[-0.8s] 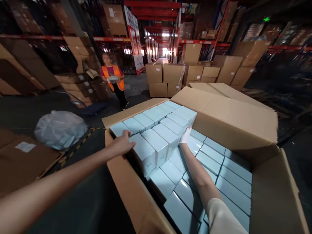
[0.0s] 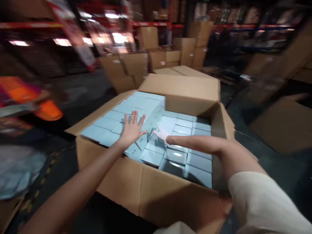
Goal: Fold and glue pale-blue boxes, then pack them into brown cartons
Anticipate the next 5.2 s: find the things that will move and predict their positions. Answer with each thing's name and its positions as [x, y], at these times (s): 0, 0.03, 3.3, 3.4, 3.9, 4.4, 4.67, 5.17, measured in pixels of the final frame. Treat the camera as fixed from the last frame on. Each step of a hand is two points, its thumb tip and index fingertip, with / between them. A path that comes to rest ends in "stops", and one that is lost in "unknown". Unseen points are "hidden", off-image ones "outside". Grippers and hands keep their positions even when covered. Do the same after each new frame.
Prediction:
row of pale-blue boxes: [144, 122] [144, 124] [136, 120] stops
row of pale-blue boxes: hidden hidden [169, 106] [161, 119] [158, 129] [157, 128] [152, 129] [152, 129]
left hand: [145, 130]/[143, 117] [149, 131]/[147, 117] [138, 143]/[139, 149] [143, 140]/[143, 147] [150, 140]/[126, 135] [162, 139]/[157, 125] outside/[275, 214] unknown

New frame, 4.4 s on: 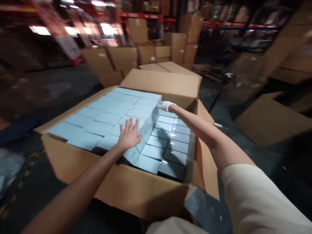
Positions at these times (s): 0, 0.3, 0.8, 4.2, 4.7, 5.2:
left hand: [139, 134]/[134, 120] outside/[198, 191] outside [163, 137]/[169, 123] [167, 135]/[160, 120] outside/[256, 223]
right hand: [150, 93]/[154, 98] outside/[252, 195] unknown

